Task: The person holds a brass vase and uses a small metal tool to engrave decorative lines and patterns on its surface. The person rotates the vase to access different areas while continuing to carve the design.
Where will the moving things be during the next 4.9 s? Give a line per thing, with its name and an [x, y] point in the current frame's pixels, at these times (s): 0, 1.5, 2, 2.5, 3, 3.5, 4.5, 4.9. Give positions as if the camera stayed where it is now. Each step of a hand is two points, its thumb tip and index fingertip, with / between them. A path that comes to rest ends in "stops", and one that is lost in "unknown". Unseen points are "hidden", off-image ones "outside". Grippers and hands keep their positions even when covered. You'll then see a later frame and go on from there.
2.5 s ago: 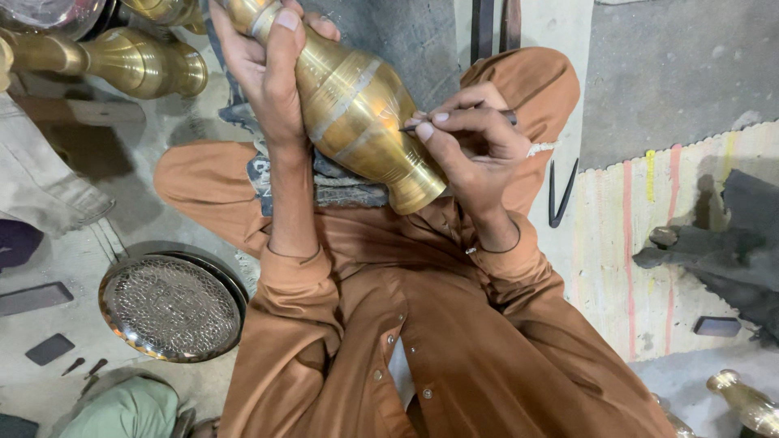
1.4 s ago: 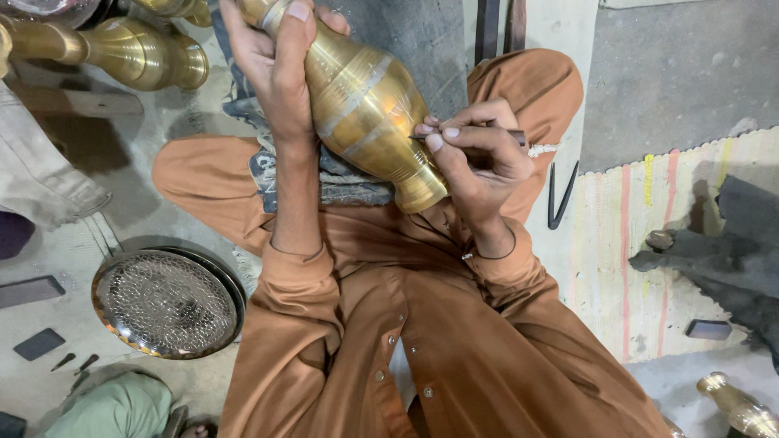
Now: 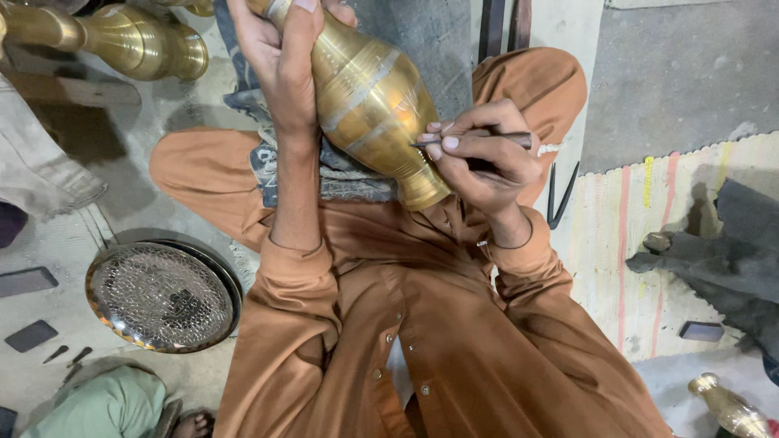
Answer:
small metal engraving tool: [472, 141] [469, 162] [463, 115] [461, 109] [464, 115] [464, 124] [463, 132] [461, 143]
left hand: [309, 1]/outside [306, 5]/outside [295, 6]/outside [296, 10]/outside [293, 6]/outside [293, 5]/outside [293, 1]/outside outside
right hand: [432, 142]/[449, 142] [424, 161]/[434, 163] [429, 121]/[441, 108] [425, 113]/[440, 107] [426, 117]/[439, 116] [425, 124]/[440, 124] [427, 128]/[439, 131] [423, 141]/[436, 142]

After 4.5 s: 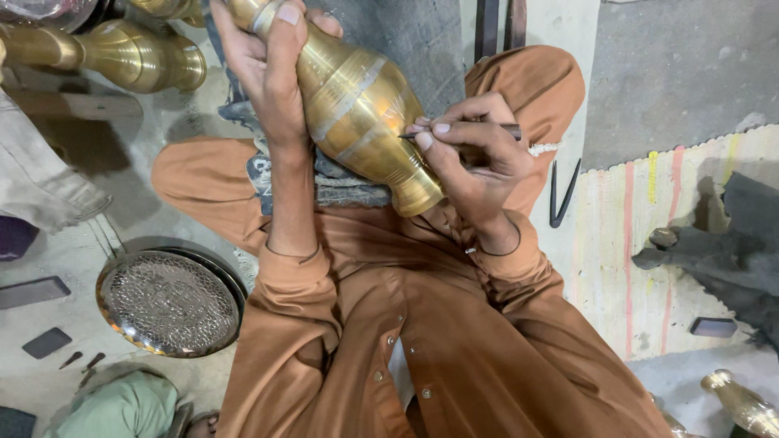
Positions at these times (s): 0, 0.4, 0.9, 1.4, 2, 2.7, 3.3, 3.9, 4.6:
brass vase with silver bands: [347, 102] [350, 103] [352, 101] [351, 100] [351, 99] [356, 86] [347, 94] [348, 100] [378, 90]
small metal engraving tool: [460, 134] [458, 145] [459, 152] [455, 148] [457, 158] [464, 127] [433, 76] [436, 82] [431, 63]
left hand: [287, 10]/outside [291, 7]/outside [293, 8]/outside [295, 8]/outside [296, 9]/outside outside outside outside outside
right hand: [424, 131]/[437, 133] [421, 143]/[433, 145] [420, 152]/[433, 150] [415, 148]/[428, 145] [417, 159]/[429, 156] [430, 137]/[443, 124] [404, 100]/[406, 90] [412, 110]/[412, 99] [390, 97]/[395, 79]

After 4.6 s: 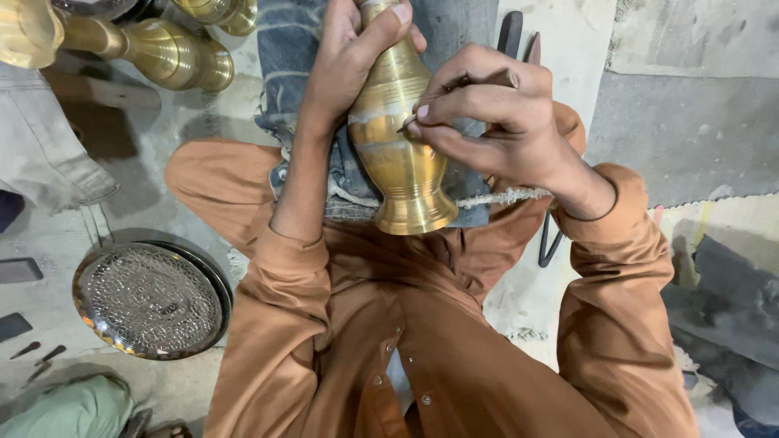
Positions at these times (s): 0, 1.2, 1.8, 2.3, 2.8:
brass vase with silver bands: [396, 118] [387, 120] [373, 122] [366, 123] [365, 121]
small metal engraving tool: [455, 103] [441, 100] [430, 100] [421, 100] [422, 100]
left hand: [400, 14]/[399, 7] [389, 15]/[394, 16] [374, 17]/[368, 0] [367, 19]/outside [364, 22]/outside
right hand: [412, 128]/[421, 114] [409, 131]/[416, 117] [414, 139]/[412, 129] [408, 144]/[408, 134] [415, 147]/[411, 135]

